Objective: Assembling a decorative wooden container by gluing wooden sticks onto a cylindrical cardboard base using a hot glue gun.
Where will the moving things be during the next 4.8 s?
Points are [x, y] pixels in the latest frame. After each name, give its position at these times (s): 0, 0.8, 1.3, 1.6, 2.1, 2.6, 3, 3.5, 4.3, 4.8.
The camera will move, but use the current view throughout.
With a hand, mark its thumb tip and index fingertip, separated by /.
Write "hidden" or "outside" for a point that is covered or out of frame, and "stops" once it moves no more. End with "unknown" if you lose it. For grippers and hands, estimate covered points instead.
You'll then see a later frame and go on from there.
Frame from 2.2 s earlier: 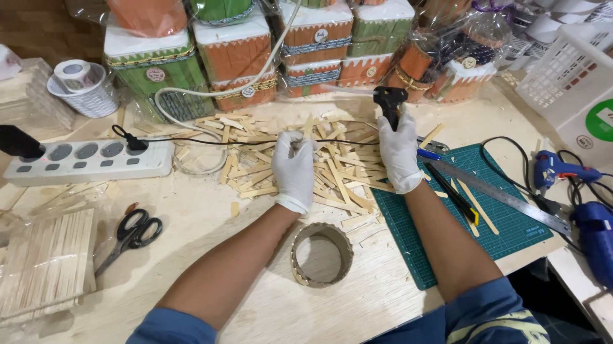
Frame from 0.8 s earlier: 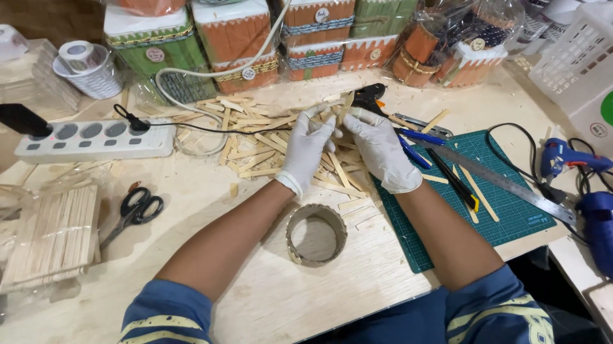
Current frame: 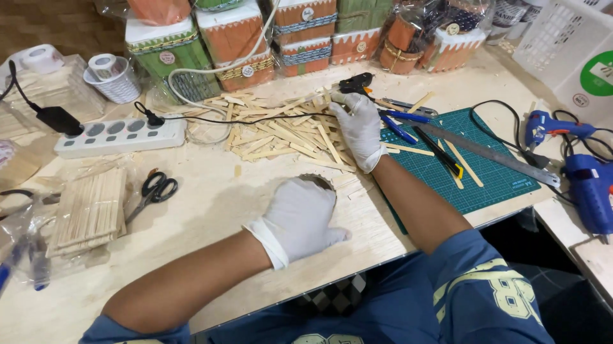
cardboard cylinder partly covered with sticks: [316, 186] [310, 145] [313, 150] stops
short pointed wooden stick: [331, 97] [337, 86] [326, 138] [311, 149] [314, 152] [313, 150] [316, 151] [315, 154] [318, 159] [317, 160]
left hand: [341, 231]/[320, 211] [320, 160]/[316, 154] [323, 163]/[319, 153] [323, 165]/[322, 149] [321, 161]/[319, 147] [316, 165]/[315, 162] [311, 154]/[312, 165] [314, 155]/[312, 165] [314, 159]/[309, 169] [315, 161]/[310, 172]
right hand: [330, 105]/[334, 97] [331, 99]/[341, 83] [328, 144]/[330, 136] [320, 169]/[320, 144] [326, 160]/[321, 150] [323, 158]/[322, 150] [325, 151]/[328, 146] [324, 155]/[327, 152] [323, 158]/[334, 156] [334, 152]/[336, 155]

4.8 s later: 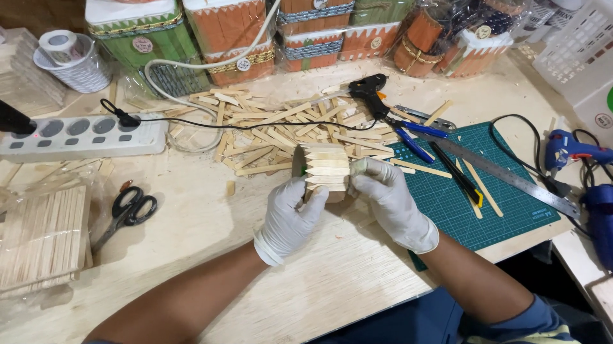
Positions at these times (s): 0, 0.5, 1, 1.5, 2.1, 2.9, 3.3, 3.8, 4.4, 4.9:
cardboard cylinder partly covered with sticks: [322, 171] [322, 172] [322, 171] [323, 173] [326, 173] [331, 171] [332, 171] [322, 168] [321, 166] [309, 161]
short pointed wooden stick: [327, 187] [327, 189] [327, 190] [328, 184] [335, 189] [339, 187] [339, 186] [329, 173] [331, 172] [318, 160]
left hand: [324, 188]/[317, 200] [324, 188]/[314, 203] [322, 188]/[313, 203] [339, 186]/[329, 184] [354, 190]/[337, 183] [349, 195]/[339, 178] [352, 200]/[340, 179] [347, 196]/[331, 162] [337, 193]/[327, 161] [329, 181]/[320, 152]
right hand: [347, 180]/[349, 183] [339, 191]/[346, 189] [337, 191]/[347, 189] [344, 187]/[350, 183] [336, 185]/[349, 183] [355, 183]/[357, 181] [355, 184]/[356, 180] [341, 188]/[354, 176] [363, 174]/[367, 177] [339, 181]/[353, 175]

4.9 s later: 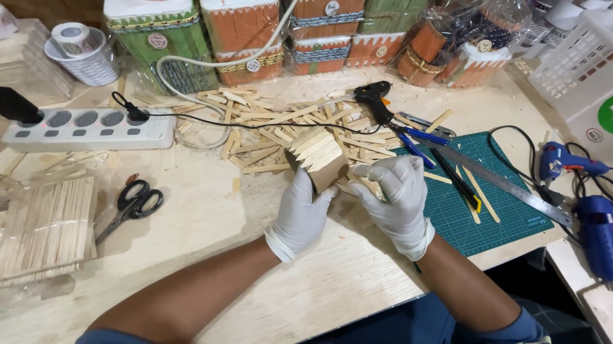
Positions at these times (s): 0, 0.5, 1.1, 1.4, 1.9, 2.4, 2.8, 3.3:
cardboard cylinder partly covered with sticks: [317, 161] [330, 166] [321, 162] [320, 160] [321, 162] [336, 166] stops
short pointed wooden stick: [326, 161] [342, 172] [327, 163] [328, 163] [330, 164] [344, 179] [347, 184] [348, 185]
left hand: [335, 181]/[328, 153] [348, 194]/[345, 163] [337, 188]/[328, 154] [341, 184]/[331, 159] [342, 182]/[333, 162] [338, 190]/[339, 171] [346, 191]/[348, 176] [346, 194]/[350, 184]
right hand: [347, 181]/[361, 175] [356, 175]/[360, 179] [460, 120]/[458, 122] [425, 133]/[421, 140] [384, 153]/[400, 129] [348, 185]/[353, 171] [342, 185]/[353, 178] [349, 182]/[365, 180]

